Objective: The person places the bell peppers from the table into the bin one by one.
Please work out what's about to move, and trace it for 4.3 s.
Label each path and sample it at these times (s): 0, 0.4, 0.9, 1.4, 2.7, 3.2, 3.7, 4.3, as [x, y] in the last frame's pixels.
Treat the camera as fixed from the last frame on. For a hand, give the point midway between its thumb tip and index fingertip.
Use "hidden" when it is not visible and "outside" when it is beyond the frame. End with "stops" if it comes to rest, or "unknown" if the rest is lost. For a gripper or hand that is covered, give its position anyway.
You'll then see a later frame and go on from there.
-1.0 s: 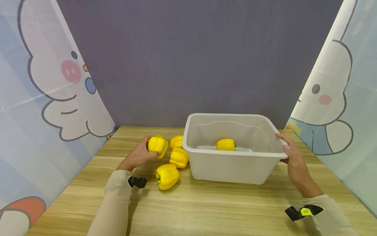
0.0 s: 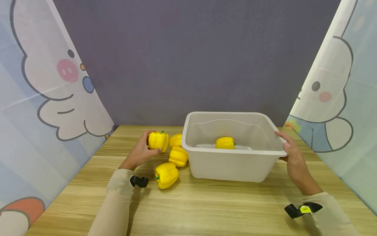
yellow bell pepper: [158, 142] [158, 142] [159, 142] [160, 141] [164, 135] [166, 132] [170, 125] [175, 120]
left hand: [156, 141] [155, 141] [156, 141] [157, 139] [161, 132] [163, 129] [166, 120] [172, 114]

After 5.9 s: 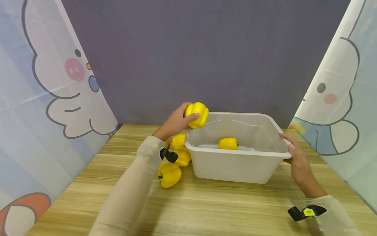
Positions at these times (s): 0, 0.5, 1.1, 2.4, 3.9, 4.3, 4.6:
yellow bell pepper: [197, 115] [202, 117] [212, 122] [217, 127] hidden hidden hidden
left hand: [197, 110] [205, 113] [216, 119] [222, 126] [216, 116] [207, 112] [199, 114]

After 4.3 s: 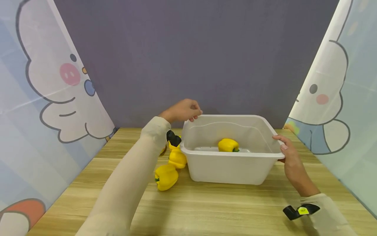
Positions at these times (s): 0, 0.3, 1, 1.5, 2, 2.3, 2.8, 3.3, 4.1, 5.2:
left hand: [201, 114] [193, 116] [179, 132] [175, 140] [171, 153] [169, 157] [166, 162] [164, 168] [164, 173] [164, 169]

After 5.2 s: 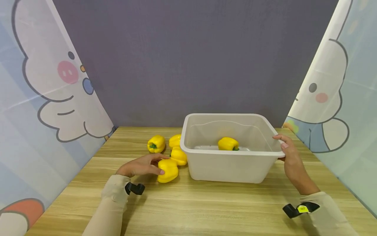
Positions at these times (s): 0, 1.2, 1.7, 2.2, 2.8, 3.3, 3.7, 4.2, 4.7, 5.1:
yellow bell pepper: [167, 171] [168, 165] [167, 165] [167, 165] [166, 162] [164, 158] [164, 157] [163, 154] [163, 153] [164, 150]
left hand: [164, 168] [167, 165] [166, 166] [166, 165] [164, 158] [161, 154] [161, 154] [160, 151] [160, 148] [160, 145]

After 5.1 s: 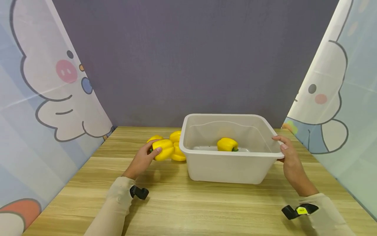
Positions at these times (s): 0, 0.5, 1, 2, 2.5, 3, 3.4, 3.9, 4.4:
yellow bell pepper: [163, 150] [162, 144] [162, 139] [167, 130] [171, 128] [176, 128] [184, 127] [188, 125] [193, 125]
left hand: [159, 145] [158, 141] [157, 135] [161, 124] [165, 124] [171, 123] [179, 122] [184, 119] [191, 119]

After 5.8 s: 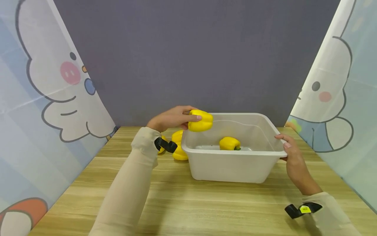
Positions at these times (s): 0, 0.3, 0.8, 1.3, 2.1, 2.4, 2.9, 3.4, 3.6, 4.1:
yellow bell pepper: [200, 121] [202, 120] [205, 117] [208, 119] [214, 126] [214, 126] [213, 127] [204, 144] stops
left hand: [201, 116] [204, 117] [207, 114] [212, 116] [218, 121] [218, 121] [215, 122] [212, 114] [207, 112] [196, 111]

